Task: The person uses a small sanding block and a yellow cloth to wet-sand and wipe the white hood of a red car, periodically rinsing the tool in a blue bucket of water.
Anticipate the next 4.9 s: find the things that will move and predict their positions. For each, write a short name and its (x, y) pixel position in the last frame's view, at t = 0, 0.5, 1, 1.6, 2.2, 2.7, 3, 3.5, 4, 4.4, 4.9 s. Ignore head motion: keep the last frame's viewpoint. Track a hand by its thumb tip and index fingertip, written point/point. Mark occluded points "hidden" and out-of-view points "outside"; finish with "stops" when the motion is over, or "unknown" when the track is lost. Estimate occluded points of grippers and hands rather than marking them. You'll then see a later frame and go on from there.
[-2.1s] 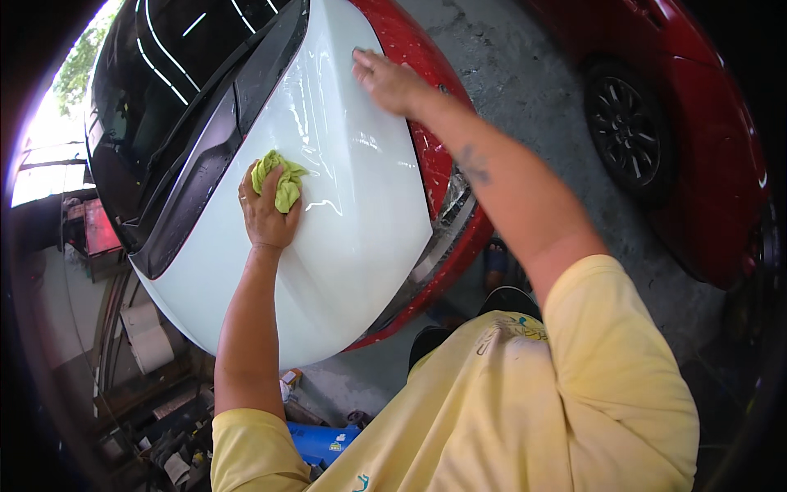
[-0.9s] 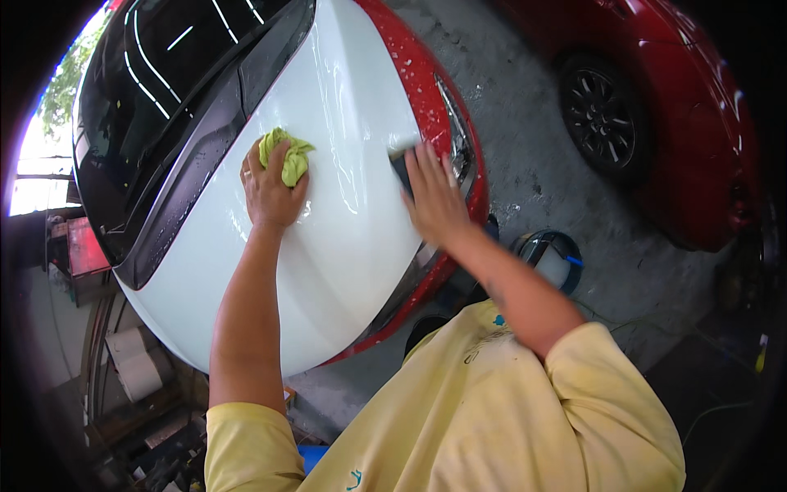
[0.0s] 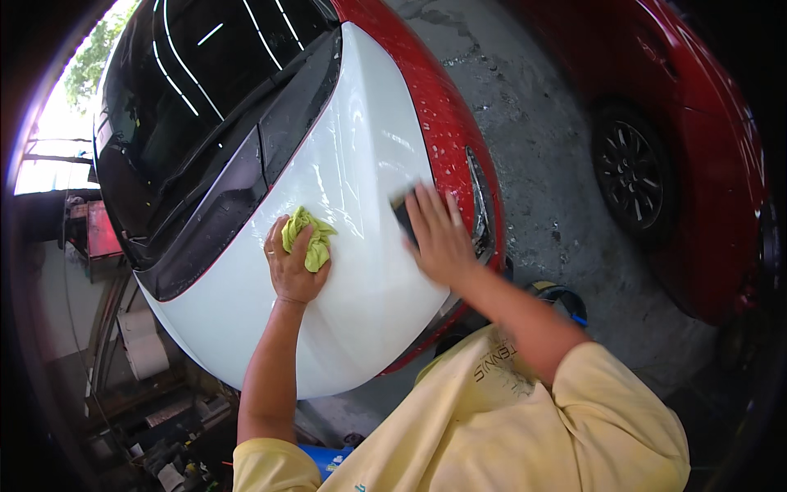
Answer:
yellow-green cloth: (309, 236) (307, 228) (348, 119) (308, 82) (325, 121) (326, 118) (347, 133) (357, 129) (356, 130) (355, 134) (346, 140)
dark sanding block: (408, 215) (394, 193) (388, 176) (392, 202) (381, 60) (409, 126) (420, 217) (427, 202) (428, 218) (407, 115) (410, 163)
left hand: (324, 248)/(312, 223) (328, 232)/(312, 223) (375, 122)/(356, 118) (331, 84)/(310, 81) (341, 141)/(323, 113) (352, 134)/(328, 112) (374, 143)/(350, 121) (382, 141)/(355, 120) (380, 143)/(355, 120) (379, 146)/(355, 123) (371, 150)/(349, 127)
right hand: (402, 227)/(412, 184) (386, 218)/(389, 177) (374, 201)/(387, 155) (377, 221)/(382, 174) (364, 103)/(375, 63) (394, 175)/(406, 133) (408, 243)/(415, 201) (412, 237)/(423, 196) (418, 247)/(424, 209) (400, 135)/(404, 105) (401, 187)/(405, 148)

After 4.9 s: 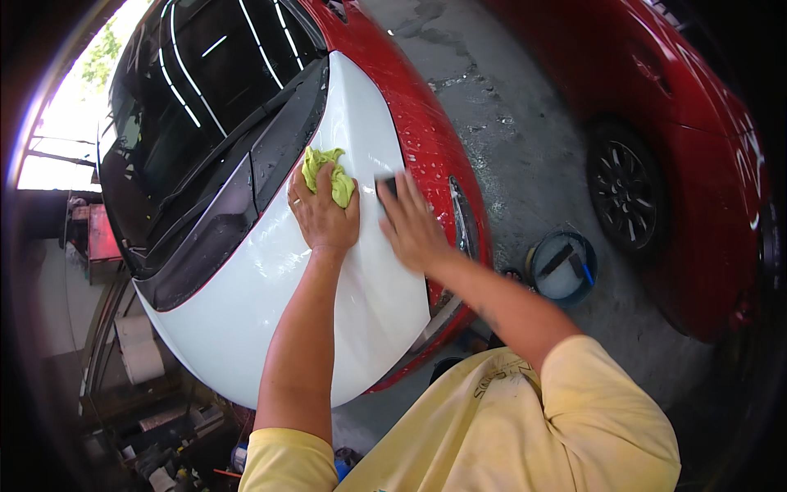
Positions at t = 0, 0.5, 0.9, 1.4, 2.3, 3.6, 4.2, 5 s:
yellow-green cloth: (328, 175) (328, 166) (330, 160) (330, 169) (307, 140) (317, 139) stops
dark sanding block: (390, 197) (405, 294) (412, 309) (489, 250) (382, 176) (361, 95) (349, 87) (360, 157)
left hand: (353, 184)/(331, 162) (353, 175)/(330, 156) (356, 171)/(330, 152) (362, 183)/(340, 159) (322, 137)/(314, 139) (333, 137)/(323, 138) stops
right hand: (381, 220)/(384, 181) (395, 323)/(397, 286) (397, 331)/(407, 299) (506, 246)/(489, 236) (397, 200)/(386, 152) (376, 100)/(354, 72) (364, 95)/(345, 70) (358, 161)/(354, 121)

